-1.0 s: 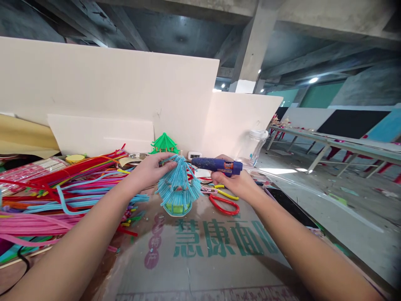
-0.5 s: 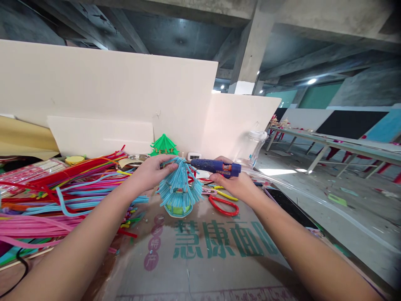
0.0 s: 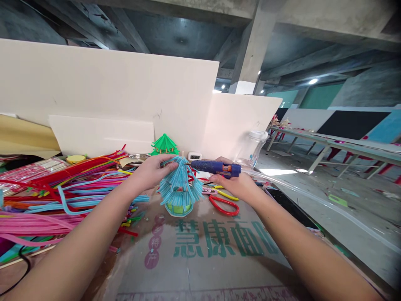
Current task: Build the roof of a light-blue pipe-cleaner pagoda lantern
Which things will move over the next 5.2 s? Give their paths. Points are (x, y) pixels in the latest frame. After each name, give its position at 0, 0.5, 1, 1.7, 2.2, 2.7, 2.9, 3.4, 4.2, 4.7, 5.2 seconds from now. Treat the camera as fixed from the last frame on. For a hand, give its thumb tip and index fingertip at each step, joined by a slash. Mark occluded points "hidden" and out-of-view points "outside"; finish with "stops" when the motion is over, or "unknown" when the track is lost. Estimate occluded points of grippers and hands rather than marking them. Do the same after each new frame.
dark blue hot glue gun: (216, 168) (217, 168) (216, 171) (216, 176) stops
right hand: (207, 176)/(209, 170) (208, 178)/(206, 168) (209, 182)/(206, 172) (210, 188)/(212, 183) (214, 191)/(212, 181) (213, 191)/(210, 181) (212, 192)/(210, 178) (211, 195)/(212, 180) (210, 191)/(212, 178) (210, 196)/(213, 184) (209, 192)/(213, 180)

